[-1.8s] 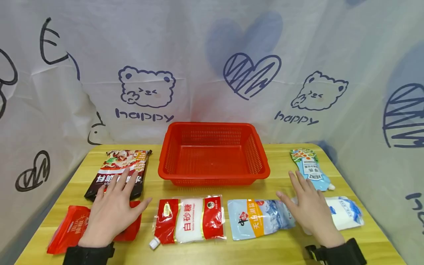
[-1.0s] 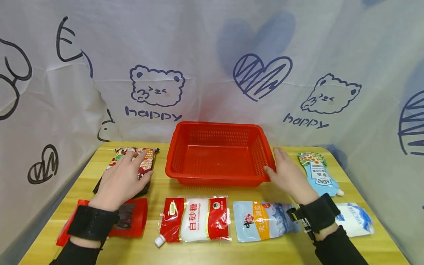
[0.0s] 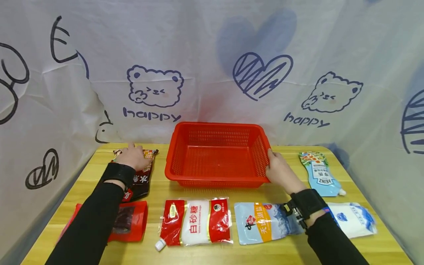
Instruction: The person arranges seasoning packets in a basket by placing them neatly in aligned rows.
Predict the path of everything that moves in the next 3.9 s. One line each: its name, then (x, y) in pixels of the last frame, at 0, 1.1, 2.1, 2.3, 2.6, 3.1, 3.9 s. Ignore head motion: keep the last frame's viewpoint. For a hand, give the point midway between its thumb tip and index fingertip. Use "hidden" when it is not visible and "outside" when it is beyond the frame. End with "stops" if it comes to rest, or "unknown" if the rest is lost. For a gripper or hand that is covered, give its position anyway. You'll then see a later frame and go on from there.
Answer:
dark fish seasoning packet: (131, 173) (118, 171) (125, 160) (131, 158) (145, 155) (170, 161) (189, 163)
left hand: (148, 153) (145, 156) (138, 139) (143, 137) (155, 137) (182, 147) (204, 157)

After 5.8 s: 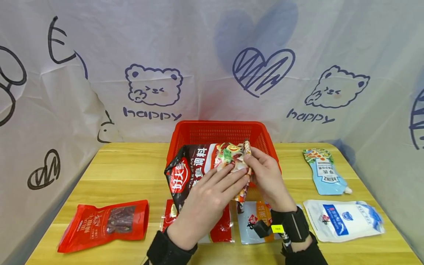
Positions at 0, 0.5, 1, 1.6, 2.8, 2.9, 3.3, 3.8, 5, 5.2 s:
dark fish seasoning packet: (208, 171) (218, 157) (220, 152) (215, 154) (218, 188) (218, 188) (218, 181) (224, 158) (229, 170) (233, 161)
left hand: (239, 184) (222, 166) (187, 148) (193, 153) (204, 176) (205, 176) (199, 164) (205, 164) (207, 166) (205, 161)
right hand: (240, 149) (254, 143) (260, 141) (254, 142) (230, 167) (230, 170) (235, 164) (242, 150) (246, 161) (252, 154)

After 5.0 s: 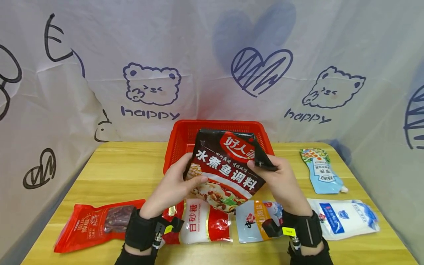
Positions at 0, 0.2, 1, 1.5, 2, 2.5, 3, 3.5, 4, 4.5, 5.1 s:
dark fish seasoning packet: (227, 169) (231, 161) (257, 125) (258, 134) (261, 142) stops
left hand: (205, 165) (204, 160) (196, 170) (197, 177) (198, 177) (198, 177) (198, 177) (198, 177) (197, 177) (197, 173) (209, 198)
right hand: (244, 161) (250, 153) (269, 121) (267, 127) (269, 134) (273, 137) (279, 130) (245, 154) (231, 176) stops

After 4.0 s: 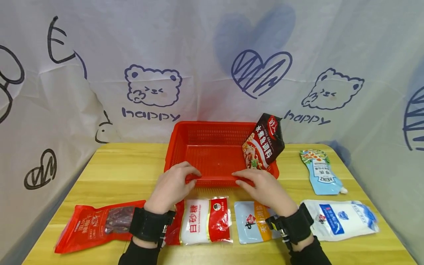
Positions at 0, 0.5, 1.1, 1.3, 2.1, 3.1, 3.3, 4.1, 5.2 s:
red and white sugar pouch: (196, 221) (196, 221) (196, 221) (196, 221) (197, 221) (197, 217) (197, 213) (200, 192) (204, 190)
left hand: (198, 178) (197, 174) (209, 198) (210, 204) (212, 206) (211, 205) (210, 201) (203, 179) (207, 177)
right hand: (232, 176) (232, 177) (232, 177) (232, 176) (232, 176) (232, 176) (232, 177) (232, 177) (224, 171)

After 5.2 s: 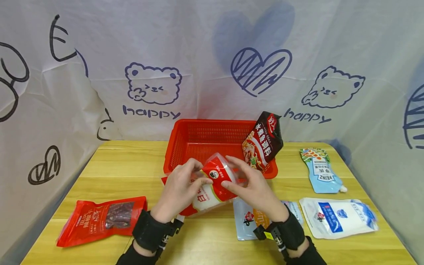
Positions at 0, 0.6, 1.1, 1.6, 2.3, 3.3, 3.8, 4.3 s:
red and white sugar pouch: (202, 187) (202, 185) (208, 176) (212, 164) (212, 165) (215, 183) stops
left hand: (206, 174) (206, 173) (191, 159) (187, 154) (190, 154) (202, 171) (205, 175) (201, 167)
right hand: (222, 169) (224, 168) (235, 161) (244, 155) (243, 154) (225, 175) (224, 183) (226, 179)

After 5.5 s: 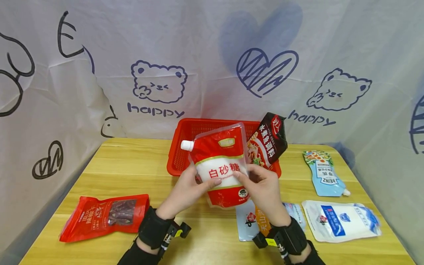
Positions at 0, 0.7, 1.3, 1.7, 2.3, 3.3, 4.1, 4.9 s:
red and white sugar pouch: (222, 166) (222, 170) (227, 185) (227, 197) (227, 199) (238, 150) (244, 141) (248, 144)
left hand: (217, 169) (214, 168) (215, 181) (219, 187) (216, 188) (202, 166) (200, 174) (200, 174)
right hand: (233, 169) (239, 165) (248, 160) (237, 177) (236, 179) (252, 131) (249, 121) (251, 126)

